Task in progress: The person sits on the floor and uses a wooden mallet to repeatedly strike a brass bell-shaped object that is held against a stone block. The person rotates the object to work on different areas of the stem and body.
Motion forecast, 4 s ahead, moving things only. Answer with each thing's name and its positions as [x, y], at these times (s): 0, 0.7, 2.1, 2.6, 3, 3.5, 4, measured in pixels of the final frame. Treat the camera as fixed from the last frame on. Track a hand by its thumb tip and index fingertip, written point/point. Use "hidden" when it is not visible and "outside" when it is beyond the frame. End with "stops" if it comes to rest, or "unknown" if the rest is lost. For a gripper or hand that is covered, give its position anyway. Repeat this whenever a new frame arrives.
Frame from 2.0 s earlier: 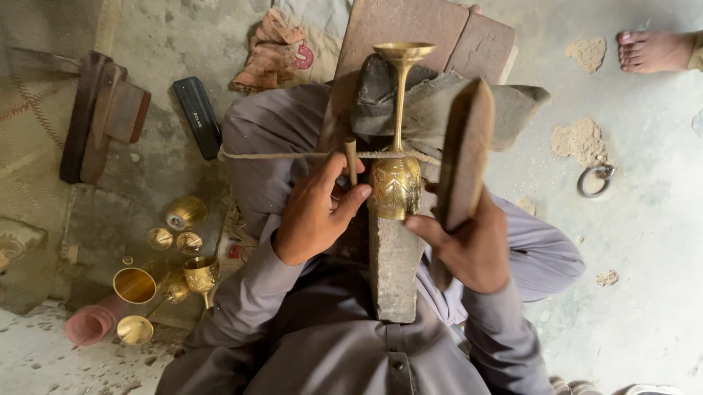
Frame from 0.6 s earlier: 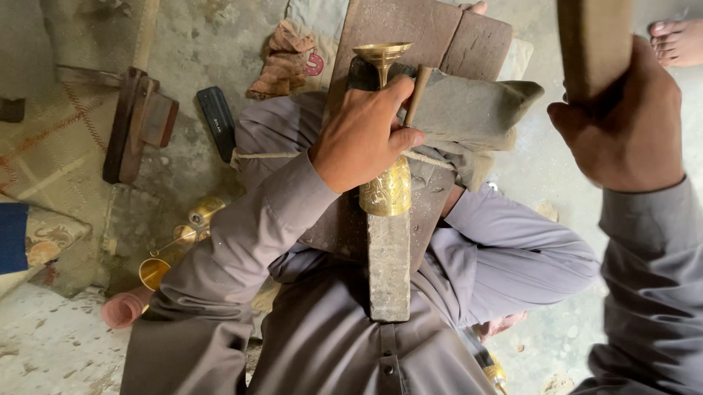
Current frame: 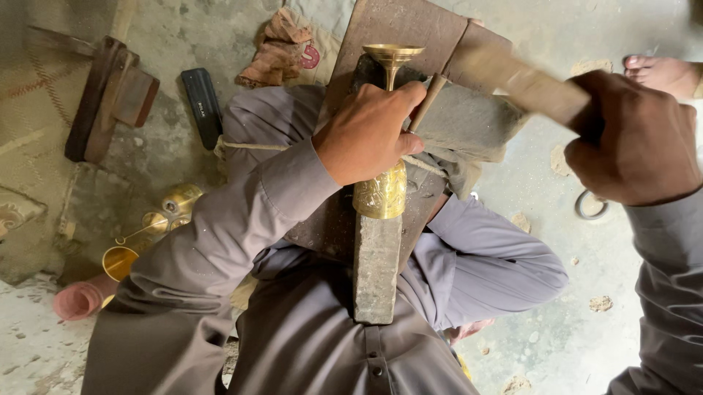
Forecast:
wooden mallet stick: [560, 101] [594, 78] [568, 107] [588, 78] [611, 85] [611, 80] [597, 135]
small metal chisel: [426, 104] [433, 111] [432, 116] [429, 118] [432, 118] [429, 124] [428, 126]
left hand: [423, 144]/[412, 112] [430, 149]/[419, 118] [423, 157]/[413, 131] [420, 160]/[416, 129] [421, 162]/[417, 130] [417, 168]/[418, 130] [414, 170]/[418, 128]
right hand: [585, 134]/[580, 98] [584, 128]/[590, 88] [578, 143]/[577, 104] [564, 149]/[574, 106] [587, 159]/[598, 125] [580, 149]/[588, 111] [593, 162]/[606, 126]

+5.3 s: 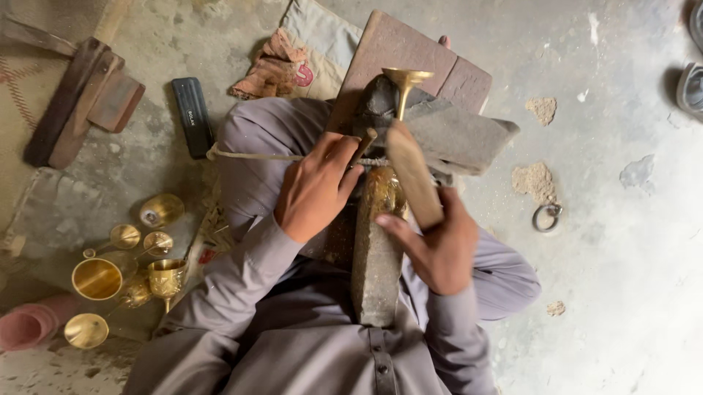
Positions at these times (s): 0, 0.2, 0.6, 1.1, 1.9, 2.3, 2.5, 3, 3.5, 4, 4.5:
wooden mallet stick: [420, 189] [404, 179] [434, 197] [547, 151] [517, 119] [513, 136] [514, 132] [506, 142] [510, 148] [522, 138] [549, 129]
small metal chisel: [361, 148] [358, 143] [357, 133] [419, 127] [419, 131] [422, 131] [420, 133] [422, 136] [423, 140] [424, 139] [429, 142]
engraved brass goblet: [383, 184] [379, 189] [383, 190] [386, 201] stops
left hand: [362, 169]/[356, 148] [359, 156]/[352, 134] [371, 163]/[360, 141] [420, 162]/[412, 133] [412, 166]/[405, 138] [416, 166]/[409, 138] [415, 167]/[408, 139] [416, 170]/[409, 140] [416, 174]/[408, 144] [418, 175]/[415, 141] [422, 176]/[421, 140]
right hand: [382, 220]/[426, 199] [375, 213]/[417, 192] [406, 218]/[417, 191] [506, 189]/[526, 155] [535, 163]/[529, 128] [539, 165]/[538, 130] [531, 162]/[535, 130] [525, 168]/[527, 132] [529, 171]/[523, 139] [538, 171]/[534, 136] [540, 171]/[544, 140]

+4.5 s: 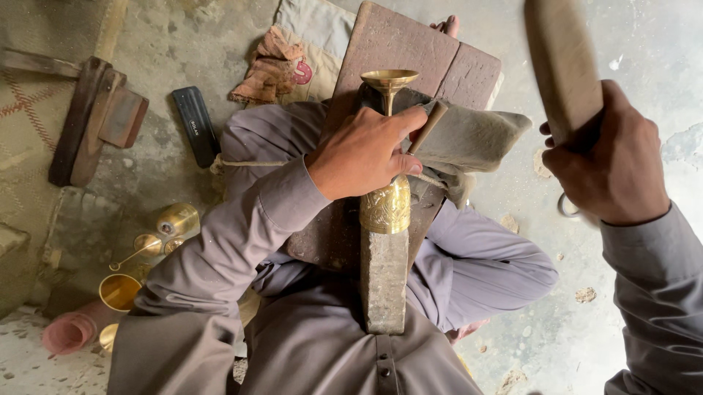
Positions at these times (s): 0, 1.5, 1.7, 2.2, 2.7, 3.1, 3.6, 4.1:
wooden mallet stick: [571, 99] [564, 126] [550, 133] [568, 127] [578, 124] [574, 139] [573, 134] [587, 135]
small metal chisel: [427, 128] [428, 136] [427, 140] [429, 141] [428, 145] [426, 145] [426, 149] [422, 152]
left hand: [422, 167]/[418, 128] [424, 178]/[419, 138] [422, 181]/[422, 140] [419, 183]/[429, 135] [420, 187]/[428, 137] [417, 185]/[425, 141] [417, 187]/[424, 144] [412, 189]/[421, 148]
right hand: [561, 149]/[566, 112] [575, 152]/[573, 116] [556, 159]/[573, 117] [566, 151]/[566, 116] [574, 156]/[573, 120] [574, 163]/[583, 133] [596, 165]/[592, 138] [581, 173]/[584, 152]

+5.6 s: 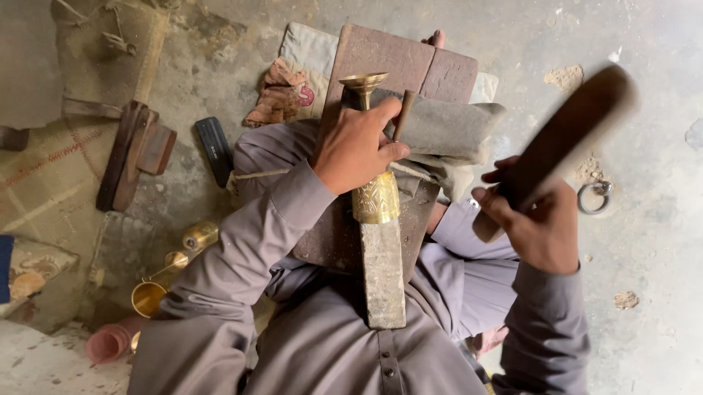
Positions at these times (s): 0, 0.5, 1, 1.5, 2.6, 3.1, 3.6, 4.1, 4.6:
wooden mallet stick: [549, 151] [531, 111] [518, 107] [533, 94] [520, 135] [519, 119] [529, 104] [530, 104] [510, 136]
small metal chisel: [403, 116] [404, 121] [407, 118] [410, 119] [407, 127] [409, 128] [410, 128] [410, 131] [415, 140]
left hand: [408, 149]/[391, 125] [403, 151]/[391, 132] [404, 153]/[392, 126] [406, 156]/[393, 130] [402, 162]/[395, 133] [407, 163]/[401, 129] [410, 165]/[399, 130] [408, 170]/[394, 138] [409, 174]/[406, 140]
right hand: [487, 193]/[517, 161] [541, 136]/[529, 100] [540, 146]/[529, 112] [542, 148]/[539, 111] [527, 160]/[518, 123] [528, 151]/[525, 122] [525, 151]/[525, 114] [534, 156]/[532, 125] [528, 144]/[529, 116]

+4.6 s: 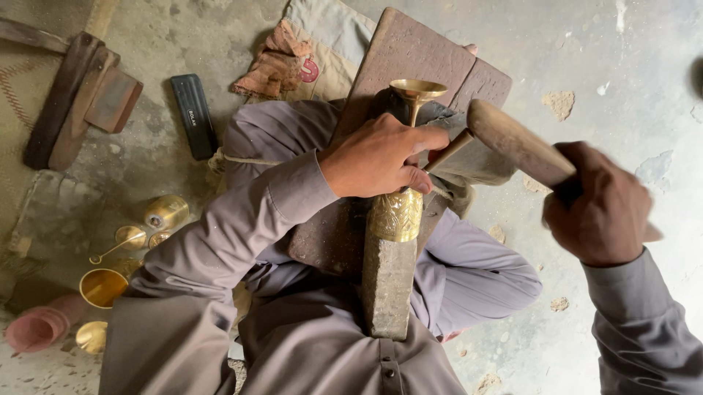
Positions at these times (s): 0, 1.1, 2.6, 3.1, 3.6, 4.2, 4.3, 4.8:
wooden mallet stick: [555, 170] [625, 137] [589, 189] [458, 307] stops
small metal chisel: [448, 151] [448, 152] hidden [375, 285] [350, 284] [365, 279] [360, 276] [344, 245]
engraved brass goblet: [397, 208] [397, 208] [397, 208] [397, 208] [405, 167] [428, 226] stops
left hand: [435, 186]/[438, 149] [435, 191]/[445, 150] outside [391, 299]/[363, 252] [366, 304]/[357, 258] [377, 300]/[373, 253] [376, 296]/[373, 251] [363, 265]/[355, 223]
right hand: [559, 176]/[569, 148] [570, 180]/[593, 150] [551, 206]/[564, 196] [417, 174]/[436, 149] [398, 182]/[418, 153] [689, 306]/[699, 249] [625, 240]/[635, 199] [580, 256]/[577, 223]

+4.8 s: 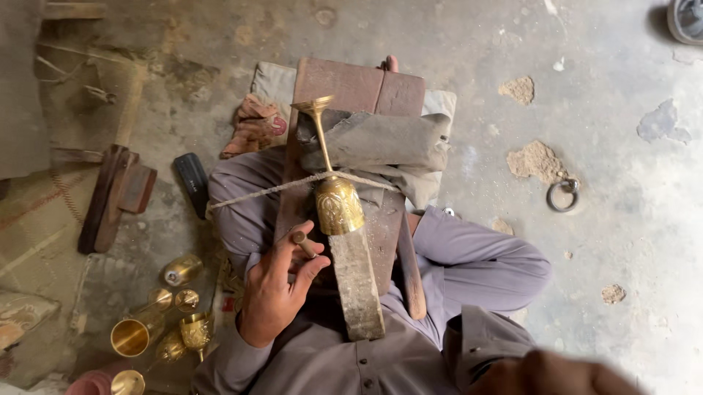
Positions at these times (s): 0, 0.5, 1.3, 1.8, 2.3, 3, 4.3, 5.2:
wooden mallet stick: [411, 269] [424, 291] [478, 137] [480, 151] [482, 149] [483, 153] [386, 236] [508, 145]
small metal chisel: [305, 246] [327, 160] [373, 155] [374, 156] [373, 158] [373, 162] [327, 157] [382, 151]
engraved brass goblet: [337, 197] [337, 197] [337, 197] [337, 197] [337, 197] [337, 197] [350, 193] [365, 216]
left hand: [327, 262]/[311, 226] [346, 178]/[333, 164] [378, 177]/[363, 159] [380, 178]/[365, 158] [379, 180]/[369, 156] [376, 187]/[371, 153] [343, 179]/[331, 167] [387, 174]/[370, 154]
right hand: [489, 208]/[492, 186] [417, 264]/[446, 248] [493, 177]/[494, 135] [505, 161]/[492, 132] [509, 167]/[498, 136] [502, 172]/[491, 138] [379, 257]/[401, 225] [486, 192]/[503, 155]

